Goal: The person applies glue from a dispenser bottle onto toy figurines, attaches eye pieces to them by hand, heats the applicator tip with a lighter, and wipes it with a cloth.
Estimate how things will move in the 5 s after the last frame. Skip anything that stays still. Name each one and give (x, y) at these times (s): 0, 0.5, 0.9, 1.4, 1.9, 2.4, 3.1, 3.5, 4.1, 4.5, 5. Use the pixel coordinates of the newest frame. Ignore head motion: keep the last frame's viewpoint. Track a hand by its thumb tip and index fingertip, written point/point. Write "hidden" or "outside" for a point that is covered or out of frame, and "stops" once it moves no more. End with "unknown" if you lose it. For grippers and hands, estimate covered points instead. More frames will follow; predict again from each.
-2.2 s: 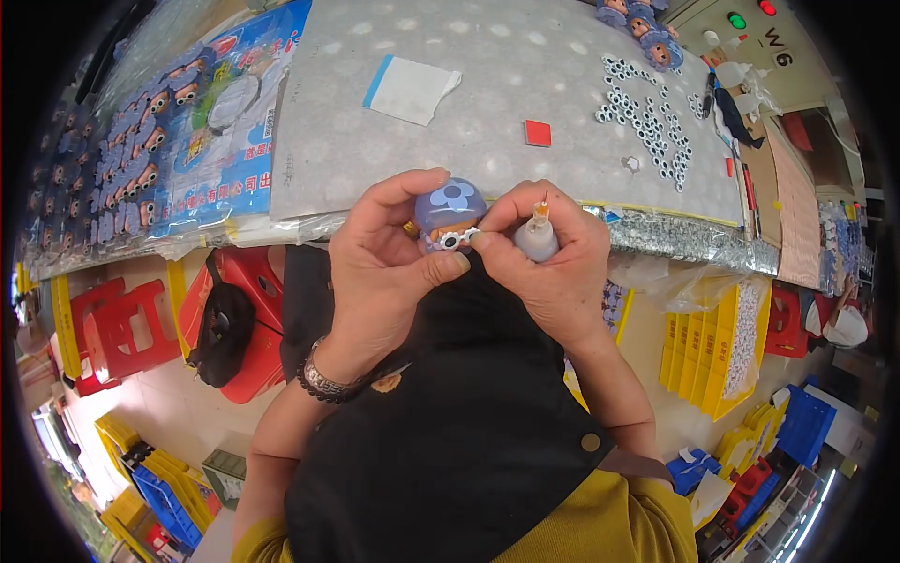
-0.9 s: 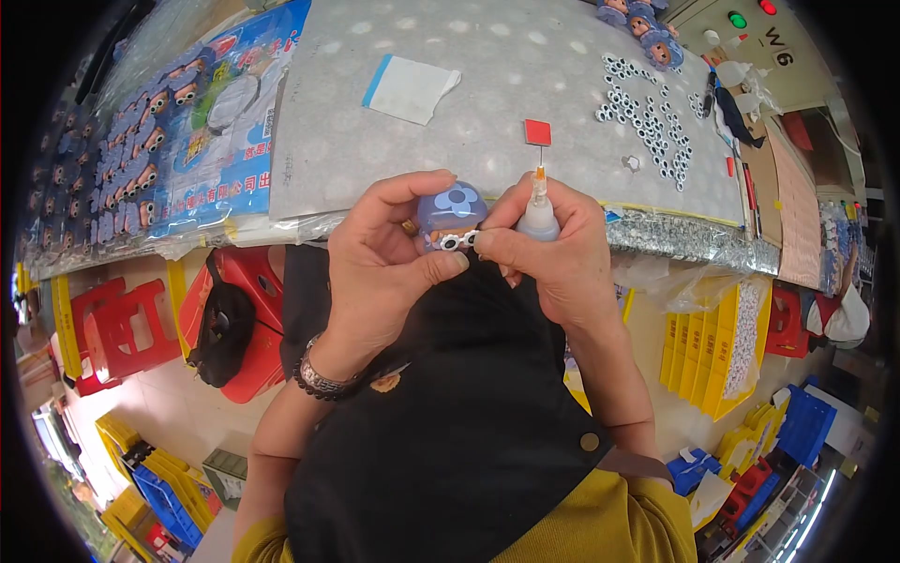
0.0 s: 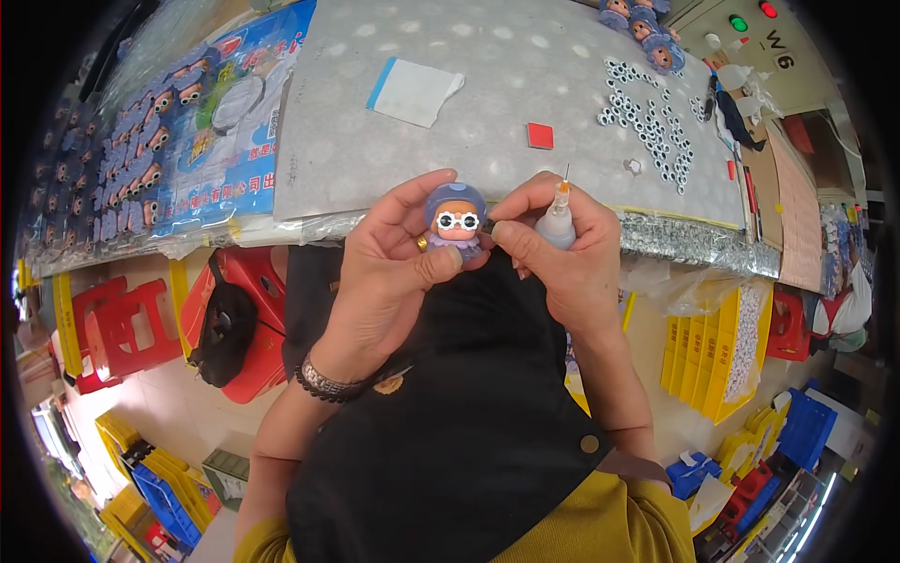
purple doll figurine with white glasses: (456, 221) (454, 221) (459, 225) (462, 224) (466, 227) (470, 232) (471, 236) (470, 235) (379, 220) (370, 217) (377, 228)
white glue bottle with needle tip: (557, 224) (545, 244) (546, 238) (551, 239) (548, 247) (548, 231) (545, 235) (544, 233) (440, 76) (443, 77) (504, 215)
white cloth with blue edge: (415, 91) (415, 91) (415, 91) (415, 91) (415, 91) (415, 91) (415, 91) (415, 91) (400, 84) (408, 88) (445, 227)
left hand: (465, 253)/(450, 174) (465, 254)/(453, 174) (464, 248)/(457, 179) (455, 236)/(463, 191) (448, 238)/(469, 199) (464, 255)/(468, 187) (470, 266)/(469, 187) (481, 269)/(467, 181) (400, 258)/(384, 154) (386, 245)/(385, 168) (377, 226)/(386, 182)
right hand: (494, 225)/(501, 212) (500, 238)/(482, 214) (508, 233)/(486, 213) (501, 227)/(494, 209) (503, 232)/(492, 214) (494, 238)/(513, 227) (492, 246)/(512, 235) (495, 241)/(515, 231) (426, 96)/(441, 62) (425, 106)/(444, 84) (451, 232)/(457, 204)

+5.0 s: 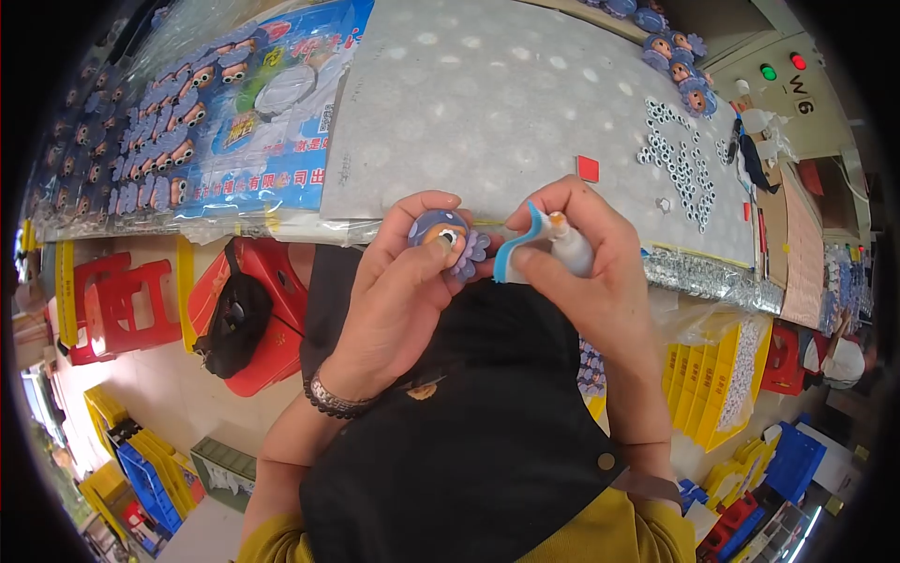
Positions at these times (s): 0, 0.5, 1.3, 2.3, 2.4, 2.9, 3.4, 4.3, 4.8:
purple doll figurine with white glasses: (446, 242) (448, 247) (451, 253) (460, 252) (460, 252) (461, 256) (463, 260) (459, 253) (471, 264)
white glue bottle with needle tip: (570, 246) (536, 255) (540, 253) (541, 268) (541, 268) (540, 265) (543, 262) (553, 126) (547, 256)
white cloth with blue edge: (517, 251) (491, 263) (495, 264) (496, 270) (496, 271) (497, 273) (500, 274) (502, 136) (511, 141)
left hand: (450, 241)/(456, 198) (461, 254)/(454, 207) (468, 266)/(458, 209) (471, 261)/(468, 207) (470, 262)/(465, 204) (470, 276)/(475, 222) (468, 282)/(483, 230) (455, 250)/(469, 212) (476, 271)/(482, 222)
right hand: (519, 255)/(528, 230) (490, 261)/(507, 235) (490, 260)/(499, 254) (497, 269)/(517, 257) (496, 270)/(517, 257) (499, 272)/(516, 258) (498, 274)/(515, 260) (525, 126)/(532, 93) (496, 272)/(484, 251)

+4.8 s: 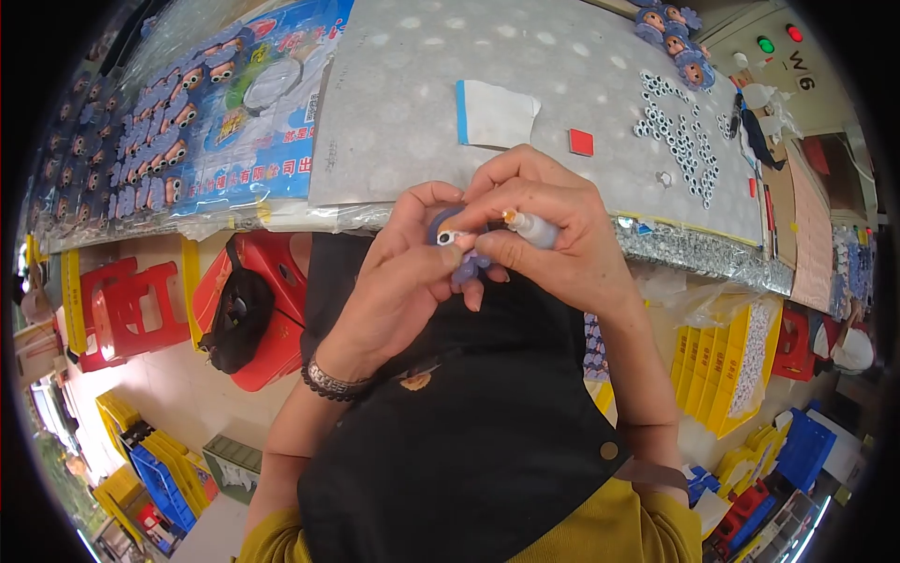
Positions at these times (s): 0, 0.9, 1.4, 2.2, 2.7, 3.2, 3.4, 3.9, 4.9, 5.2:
purple doll figurine with white glasses: (457, 242) (483, 245) (485, 248) (487, 253) (488, 259) stops
left hand: (461, 248)/(468, 199) (484, 280)/(490, 190) (501, 278)/(486, 193) (495, 289)/(493, 201) (498, 296)/(494, 205) (499, 298)/(495, 205) (499, 300)/(498, 207) (498, 300)/(498, 207) (500, 303)/(498, 210) (505, 306)/(500, 207)
right hand: (483, 249)/(469, 227) (507, 240)/(514, 227) (511, 242)/(517, 233) (509, 252)/(517, 241) (514, 259)/(523, 248) stops

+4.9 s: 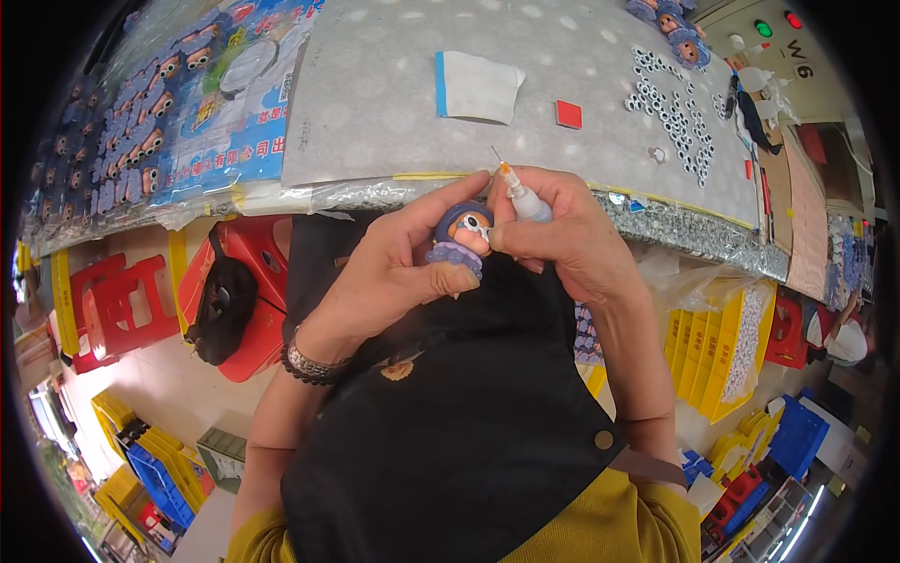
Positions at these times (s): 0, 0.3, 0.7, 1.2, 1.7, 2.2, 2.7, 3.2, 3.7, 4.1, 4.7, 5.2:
purple doll figurine with white glasses: (463, 239) (464, 238) (464, 239) (464, 240) (459, 226) (457, 225) (392, 217) (172, 87) (177, 68) (198, 45) stops
white glue bottle with needle tip: (527, 204) (528, 204) (529, 205) (529, 205) (552, 219) (549, 248) (570, 205) (551, 155) (550, 165) (728, 101) (729, 56) (714, 48)
bunch of purple doll figurines: (658, 11) (658, 11) (658, 11) (658, 11) (658, 11) (658, 11) (658, 11) (658, 11) (658, 11) (658, 11) (675, 19) (662, 24)
purple doll figurine: hidden hidden hidden hidden hidden hidden hidden hidden hidden (722, 37) (701, 50) (691, 47)
left hand: (481, 282)/(479, 184) (486, 285)/(481, 181) (486, 287)/(480, 181) (488, 285)/(482, 180) (467, 252)/(479, 183) (466, 250)/(492, 185) (333, 283)/(376, 177) (156, 104)/(142, 83) (173, 79)/(165, 56) outside (673, 35)/outside (662, 24)/(691, 3)
right hand: (495, 238)/(508, 229) (495, 238)/(507, 229) (496, 239)/(509, 230) (497, 239)/(508, 228) (491, 240)/(502, 214) (478, 246)/(492, 215) (496, 202)/(506, 171) (511, 150)/(514, 136) (510, 152)/(517, 143) (699, 82)/(703, 73) (710, 40)/(708, 29) (693, 29)/(696, 24)

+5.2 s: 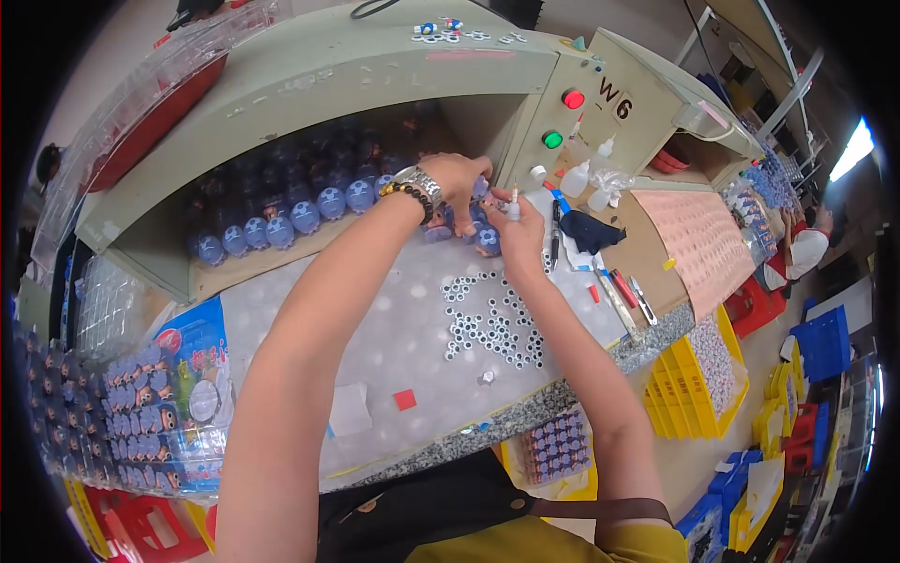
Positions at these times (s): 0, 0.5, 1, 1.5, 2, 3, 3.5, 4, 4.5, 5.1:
white glue bottle with needle tip: (513, 210) (449, 231) (434, 246) (411, 421) (374, 434) (411, 489) (403, 490) (406, 490) (408, 491) (414, 486)
purple doll figurine: hidden (375, 282) (345, 321) (370, 412) (355, 443) (351, 442) (351, 444) stops
bunch of purple doll figurines: (467, 211) (409, 242) (367, 259) stops
purple doll figurine: (487, 241) (430, 274) (415, 327) stops
left hand: (457, 232)/(479, 173) (395, 283)/(398, 222) (349, 336)/(343, 299) (375, 433)/(360, 386) (353, 460)/(349, 410) (342, 453)/(345, 412) (350, 459)/(343, 416) stops
right hand: (486, 210)/(490, 196) (424, 240)/(425, 222) (411, 254)/(407, 233) (383, 415)/(375, 381) (352, 445)/(354, 412) (398, 499)/(411, 482) (388, 502)/(402, 490) (388, 503)/(405, 491) (390, 501)/(404, 491) (398, 493)/(406, 485)

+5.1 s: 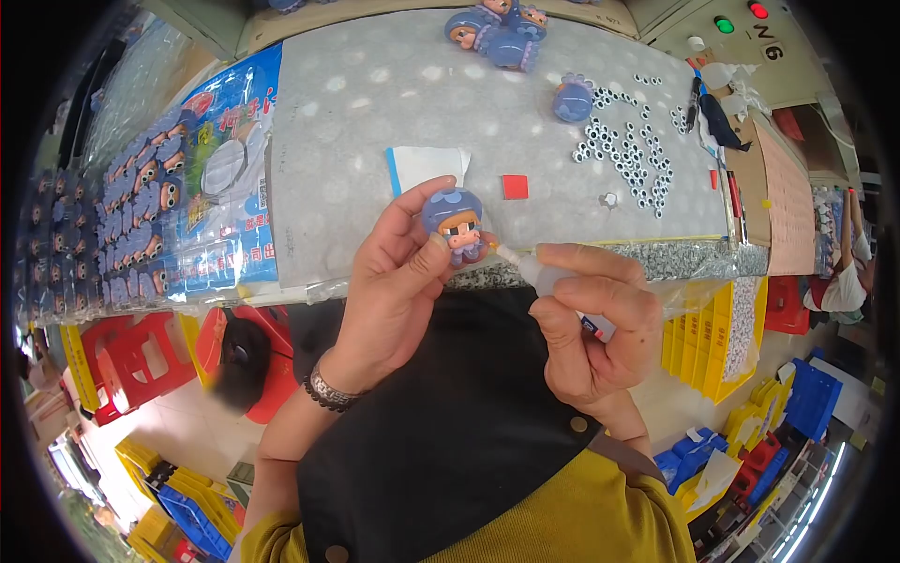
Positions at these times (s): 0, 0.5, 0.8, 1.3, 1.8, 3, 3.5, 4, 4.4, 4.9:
white glue bottle with needle tip: (565, 291) (561, 289) (570, 294) (562, 295) (558, 292) (565, 294) (651, 233) (609, 157) (605, 156) (592, 156)
purple doll figurine: (456, 225) (456, 226) (456, 232) (468, 241) (468, 242) (467, 243) (461, 243) (467, 246) (471, 248) (472, 251)
left hand: (448, 234)/(449, 181) (451, 237)/(448, 180) (443, 232)/(448, 189) (450, 240)/(466, 207) (451, 241)/(465, 206) stops
right hand: (525, 300)/(561, 285) (519, 298)/(556, 280) (529, 301)/(566, 287) (515, 312)/(561, 296) (515, 304)/(557, 290) (522, 303)/(563, 292) (620, 232)/(656, 213) (595, 167)/(599, 143) (588, 159)/(594, 145) (583, 155)/(593, 145)

